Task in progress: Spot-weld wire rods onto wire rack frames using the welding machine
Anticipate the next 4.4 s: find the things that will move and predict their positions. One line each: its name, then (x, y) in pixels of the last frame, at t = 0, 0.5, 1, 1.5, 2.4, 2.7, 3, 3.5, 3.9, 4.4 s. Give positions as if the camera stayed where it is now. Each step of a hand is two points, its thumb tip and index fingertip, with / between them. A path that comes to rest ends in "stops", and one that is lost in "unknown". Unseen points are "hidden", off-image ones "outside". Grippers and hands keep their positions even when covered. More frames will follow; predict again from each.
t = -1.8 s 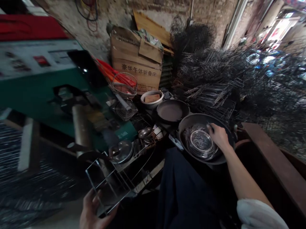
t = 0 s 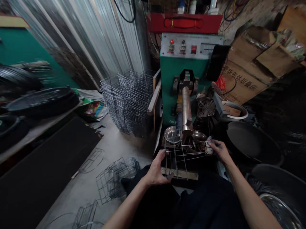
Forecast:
wire rack frame with arched handle: (179, 157) (179, 155) (179, 159) (174, 171) (181, 160) (181, 157) (181, 156) (181, 156) (180, 156) (179, 150)
left hand: (171, 176)/(168, 151) (170, 172)/(167, 146) (170, 183)/(166, 154) outside/(158, 164) (174, 182)/(170, 156) (174, 177)/(169, 152) (174, 174)/(169, 149) (174, 173)/(170, 149) (175, 177)/(169, 153) (174, 167)/(169, 147)
right hand: (207, 143)/(213, 148) (207, 141)/(209, 145) (214, 147)/(215, 152) (210, 175)/(204, 167) (203, 144)/(209, 150) (201, 141)/(208, 146) (202, 139)/(208, 144) (205, 141)/(208, 143) (200, 146)/(202, 149) (195, 140)/(200, 144)

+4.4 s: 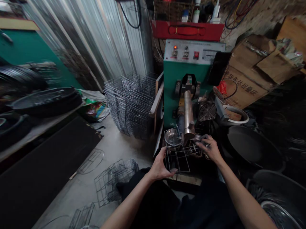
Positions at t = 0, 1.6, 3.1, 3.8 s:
wire rack frame with arched handle: (180, 153) outside (193, 220) (195, 219)
right hand: (196, 143)/(201, 147) (209, 172)/(203, 169) (196, 150)/(196, 152) (195, 150)/(195, 151)

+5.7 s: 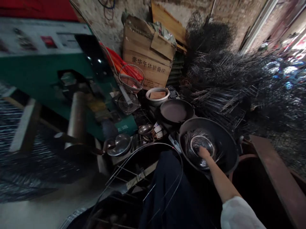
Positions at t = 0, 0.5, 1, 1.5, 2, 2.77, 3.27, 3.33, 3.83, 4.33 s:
wire rack frame with arched handle: hidden (98, 199) (89, 194) (86, 197) (87, 191) (80, 186) (80, 184) (80, 182) (86, 178) (88, 200)
right hand: (194, 150)/(196, 149) (196, 153)/(197, 154) (177, 139)/(176, 140) (118, 163)/(113, 166) (116, 162)/(106, 165) (106, 159)/(102, 161) (108, 153)/(109, 153) (108, 152)/(109, 152) (172, 132)/(175, 134) (196, 151)/(202, 152)

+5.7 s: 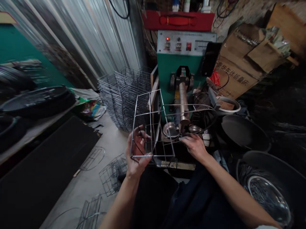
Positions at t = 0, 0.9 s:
left hand: (152, 153)/(140, 128) (147, 144)/(139, 124)
right hand: (187, 142)/(178, 140) (190, 137)/(188, 137)

